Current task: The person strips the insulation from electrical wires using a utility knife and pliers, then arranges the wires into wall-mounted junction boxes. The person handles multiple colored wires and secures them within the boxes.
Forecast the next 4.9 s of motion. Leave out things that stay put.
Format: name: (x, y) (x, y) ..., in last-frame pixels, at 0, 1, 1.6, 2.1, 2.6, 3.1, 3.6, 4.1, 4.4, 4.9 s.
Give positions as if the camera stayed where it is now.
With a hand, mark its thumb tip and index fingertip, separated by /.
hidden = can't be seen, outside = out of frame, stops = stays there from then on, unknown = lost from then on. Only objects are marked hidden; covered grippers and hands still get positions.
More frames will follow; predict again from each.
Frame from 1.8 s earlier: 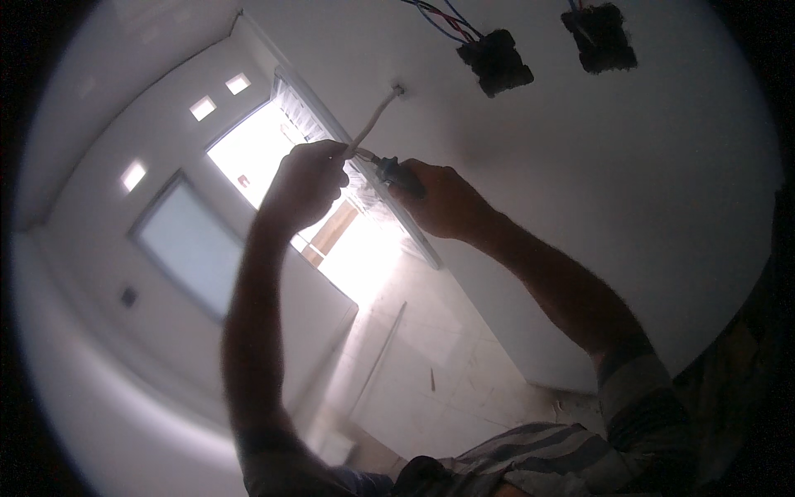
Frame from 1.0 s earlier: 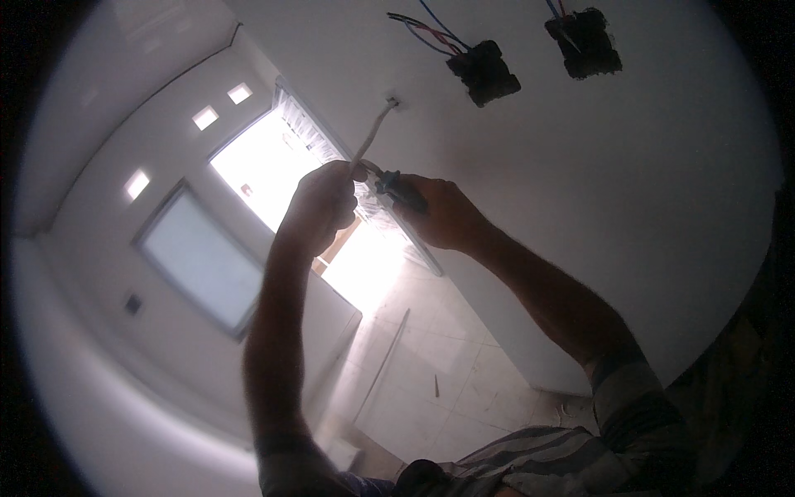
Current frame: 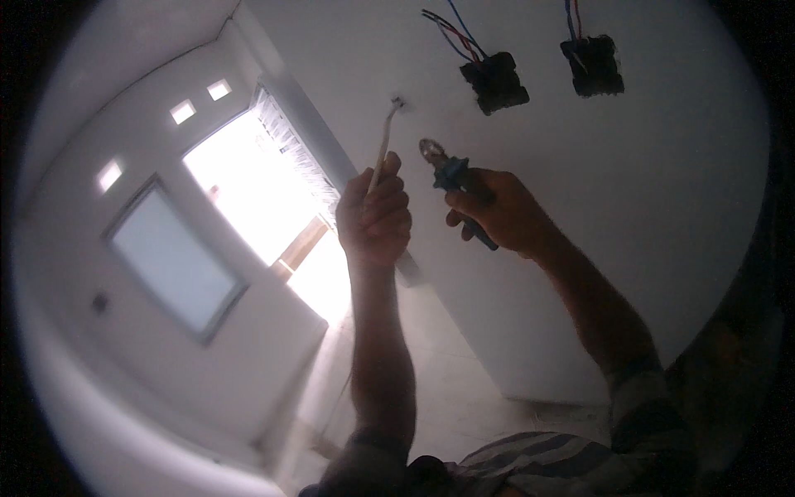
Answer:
blue-handled cutting pliers: (453, 176) (456, 160) (454, 167) (441, 176) (440, 179) (434, 188) (431, 181) (434, 186) (435, 189) (434, 196)
white sheathed electrical cable: (381, 153) (415, 150) (410, 152) (402, 153) (403, 151) (400, 150) (395, 152) stops
left hand: (369, 170)/(383, 159) (419, 173)/(424, 163) (412, 175)/(421, 169) (397, 171)/(401, 163) (398, 174)/(404, 169) (396, 185)/(401, 182) (378, 167)/(384, 182) (383, 167)/(387, 181) (381, 167)/(384, 182) (389, 174)/(399, 186)
right hand: (449, 194)/(452, 199) (489, 170)/(476, 151) (469, 182)/(479, 169) (451, 194)/(452, 173) (442, 198)/(451, 186) (430, 206)/(439, 204) (437, 202)/(437, 183) (435, 218)/(442, 192) (433, 213)/(435, 193) (426, 225)/(436, 220)

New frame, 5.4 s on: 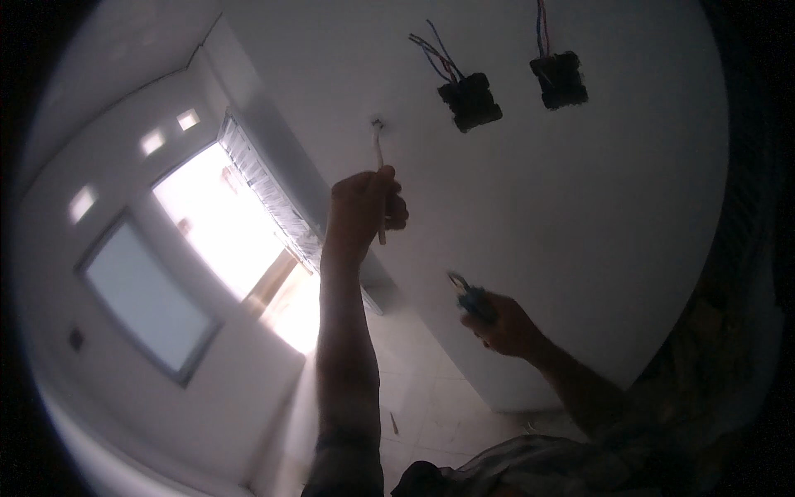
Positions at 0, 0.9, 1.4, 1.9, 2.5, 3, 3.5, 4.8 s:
blue-handled cutting pliers: (473, 301) (527, 401) (509, 356) (492, 259) (441, 187) (434, 190) (457, 183) (452, 208)
white sheathed electrical cable: (381, 181) (397, 188) (397, 188) (380, 151) (387, 156) (383, 161) (403, 157) (388, 171)
left hand: (394, 168)/(403, 188) (402, 280)/(410, 287) (395, 262)/(391, 244) (380, 164)/(380, 153) (388, 173)/(386, 163) (380, 185)/(386, 168) (295, 204)/(311, 195) (394, 216)/(378, 185)
right hand: (467, 318)/(472, 310) (512, 410)/(516, 406) (500, 367)/(500, 360) (492, 279)/(491, 249) (451, 212)/(451, 159) (451, 212)/(444, 160) (468, 196)/(448, 157) (470, 225)/(447, 172)

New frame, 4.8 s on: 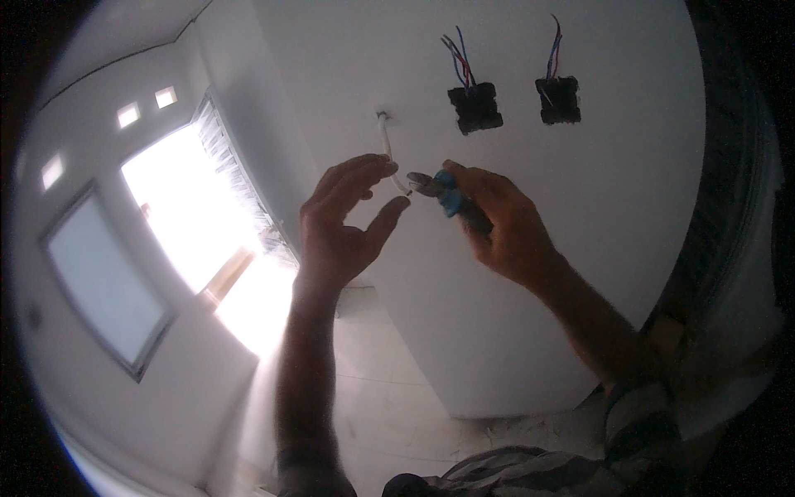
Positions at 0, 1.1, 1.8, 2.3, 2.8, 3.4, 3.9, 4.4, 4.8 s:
blue-handled cutting pliers: (452, 198) (441, 202) (440, 209) (467, 196) (482, 183) (451, 97) (447, 122) (426, 147) (432, 137)
left hand: (400, 198)/(392, 166) (399, 190)/(392, 178) (378, 190)/(382, 183) (342, 200)/(350, 199) (394, 201)/(390, 190) (395, 213)/(392, 228) (381, 166)/(372, 142) (393, 158)/(389, 147) (384, 176)/(380, 170)
right hand: (465, 216)/(453, 163) (443, 228)/(440, 185) (457, 227)/(448, 191) (485, 213)/(477, 179) (456, 215)/(460, 200) (413, 135)/(423, 118) (404, 149)/(411, 128) (404, 160)/(415, 131) (403, 182)/(405, 157)

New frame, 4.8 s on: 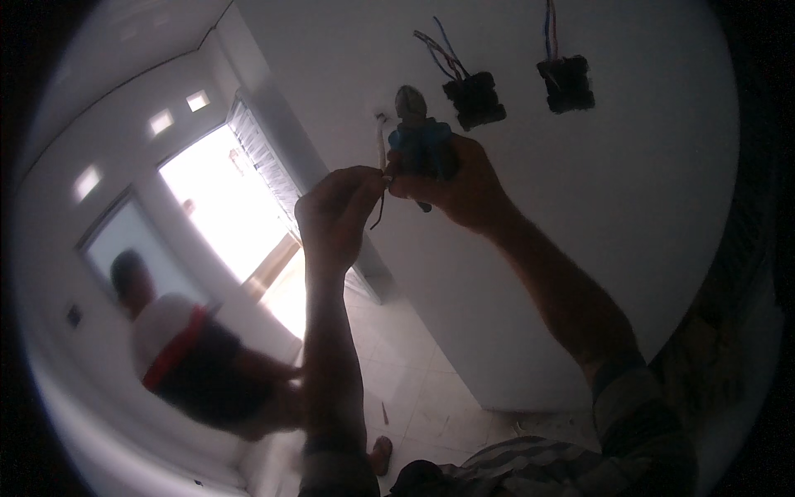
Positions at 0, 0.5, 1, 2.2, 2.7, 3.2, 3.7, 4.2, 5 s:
blue-handled cutting pliers: (420, 139) (409, 137) (409, 102) (512, 317) (515, 208) (484, 162) (471, 142) (504, 186) (469, 184)
white sheathed electrical cable: (383, 170) (388, 167) (383, 170) (391, 167) (404, 154) (397, 141) (393, 151) (387, 154) (383, 152)
left hand: (375, 182)/(374, 175) (380, 177)/(377, 193) (394, 203)/(401, 203) (340, 214)/(342, 200) (444, 147)/(442, 142) (437, 157)/(442, 146) (425, 145)/(429, 144) (419, 161)/(426, 150) (413, 168)/(411, 157)
right hand: (389, 189)/(395, 161) (381, 173)/(392, 144) (374, 143)/(377, 122) (509, 333)/(505, 325) (510, 232)/(505, 200) (488, 184)/(474, 128) (482, 165)/(466, 108) (503, 206)/(500, 162) (470, 205)/(474, 158)

